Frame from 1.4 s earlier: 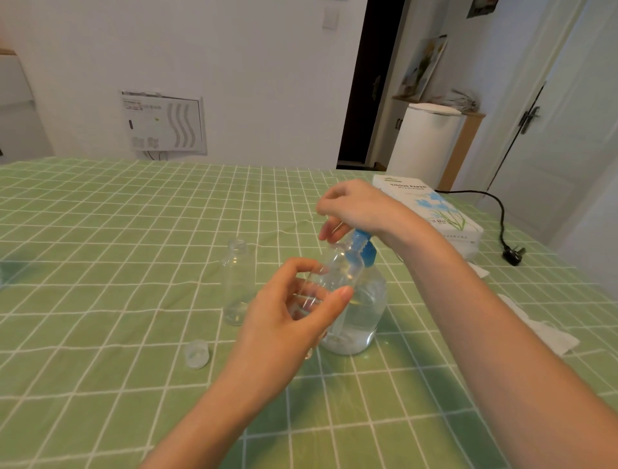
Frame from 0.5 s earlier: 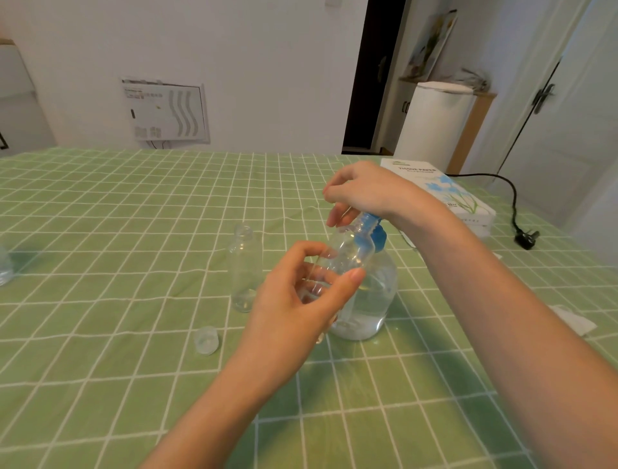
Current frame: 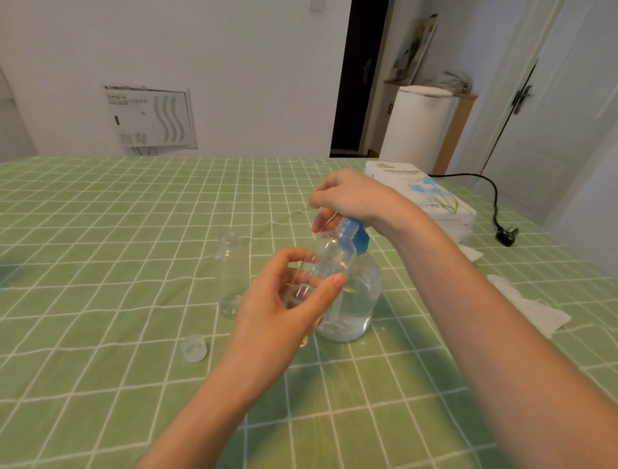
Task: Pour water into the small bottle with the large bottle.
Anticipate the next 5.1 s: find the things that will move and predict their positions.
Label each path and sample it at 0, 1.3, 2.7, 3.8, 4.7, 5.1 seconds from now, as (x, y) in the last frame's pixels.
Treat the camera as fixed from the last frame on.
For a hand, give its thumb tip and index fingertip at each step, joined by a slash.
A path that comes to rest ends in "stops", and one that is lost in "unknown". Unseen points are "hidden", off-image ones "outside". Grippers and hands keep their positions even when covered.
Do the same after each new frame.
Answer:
right hand: (312, 205)/(317, 203) (310, 212)/(316, 214) (315, 207)/(313, 208) (311, 191)/(314, 194) (310, 176)/(311, 208) (311, 196)/(311, 219)

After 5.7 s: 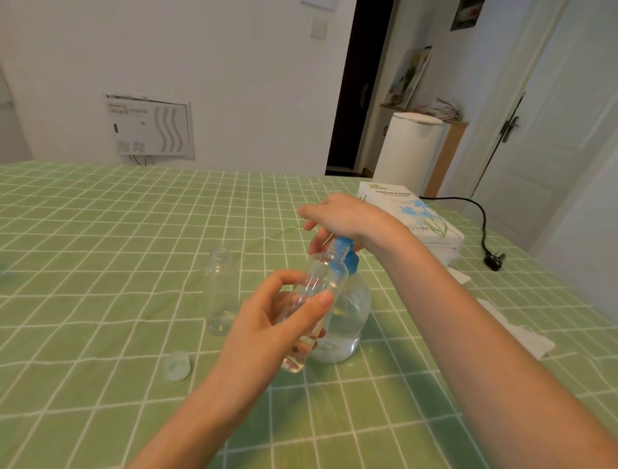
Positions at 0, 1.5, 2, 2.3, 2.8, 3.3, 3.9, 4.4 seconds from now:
left hand: (344, 299)/(327, 289) (341, 305)/(329, 291) (335, 303)/(328, 287) (339, 310)/(326, 294) (342, 296)/(328, 285) (334, 301)/(324, 284) (340, 303)/(323, 290) (334, 306)/(326, 288)
right hand: (300, 212)/(305, 232) (303, 223)/(308, 229) (305, 214)/(310, 216) (304, 231)/(306, 234) (300, 218)/(307, 222) (299, 217)/(306, 222) (305, 225)/(308, 230) (306, 222)/(308, 229)

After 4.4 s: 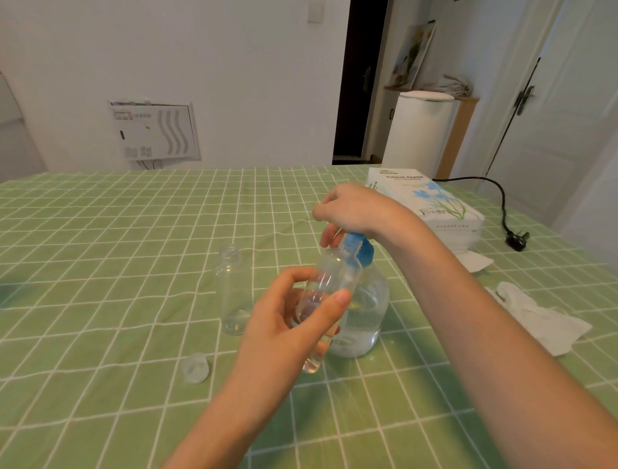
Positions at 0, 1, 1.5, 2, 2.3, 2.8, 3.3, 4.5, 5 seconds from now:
right hand: (316, 214)/(318, 221) (314, 219)/(317, 223) (314, 212)/(317, 218) (315, 203)/(319, 205) (314, 214)/(316, 218) (311, 203)/(316, 209) (310, 220)/(316, 222) (310, 209)/(319, 208) (311, 209)/(317, 211)

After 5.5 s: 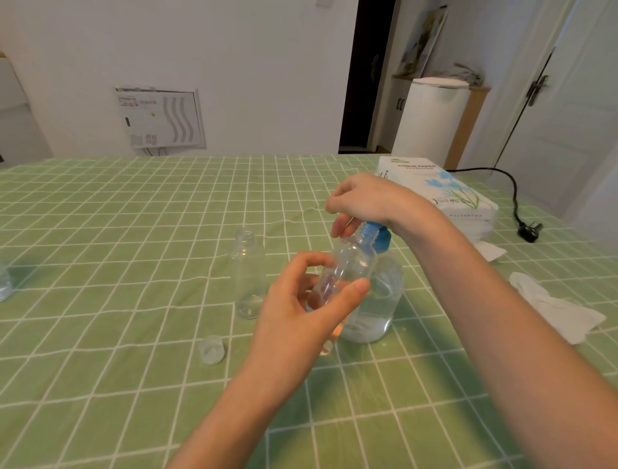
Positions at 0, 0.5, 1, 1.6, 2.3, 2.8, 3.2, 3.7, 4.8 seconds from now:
right hand: (324, 207)/(331, 211) (326, 195)/(331, 198) (325, 192)/(329, 193) (326, 203)/(329, 207) (327, 205)/(329, 206) (326, 203)/(328, 207) (325, 191)/(330, 194) (323, 205)/(328, 209) (326, 191)/(319, 190)

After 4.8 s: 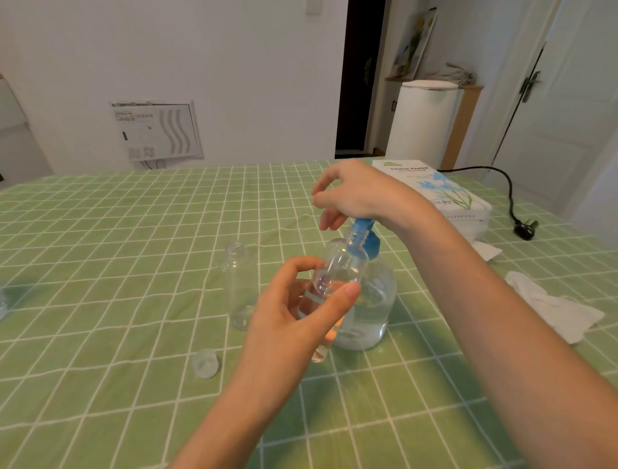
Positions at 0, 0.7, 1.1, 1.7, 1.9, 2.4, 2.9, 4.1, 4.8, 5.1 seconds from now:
left hand: (359, 291)/(347, 271) (360, 295)/(347, 273) (359, 294)/(347, 276) (371, 285)/(349, 269) (360, 293)/(347, 275) (361, 290)/(347, 270) (370, 292)/(348, 277) (360, 290)/(348, 276) (361, 288)/(350, 272) (367, 291)/(349, 279)
right hand: (315, 199)/(309, 198) (314, 207)/(315, 211) (316, 207)/(321, 208) (312, 204)/(321, 204) (312, 214)/(320, 213) (312, 204)/(319, 204) (313, 218)/(317, 220) (314, 214)/(321, 213) (315, 207)/(321, 206) (316, 217)/(320, 219)

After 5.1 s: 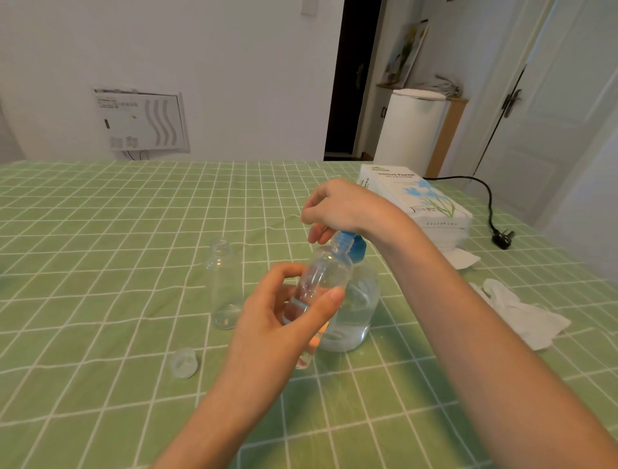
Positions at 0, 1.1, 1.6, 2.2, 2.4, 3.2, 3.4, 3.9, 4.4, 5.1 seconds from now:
right hand: (303, 218)/(308, 220) (299, 194)/(303, 200) (300, 208)/(303, 209) (297, 214)/(299, 209) (296, 209)/(299, 202) (299, 208)/(307, 209) (300, 188)/(298, 193) (297, 200)/(295, 214) (301, 205)/(302, 211) (298, 215)/(294, 215)

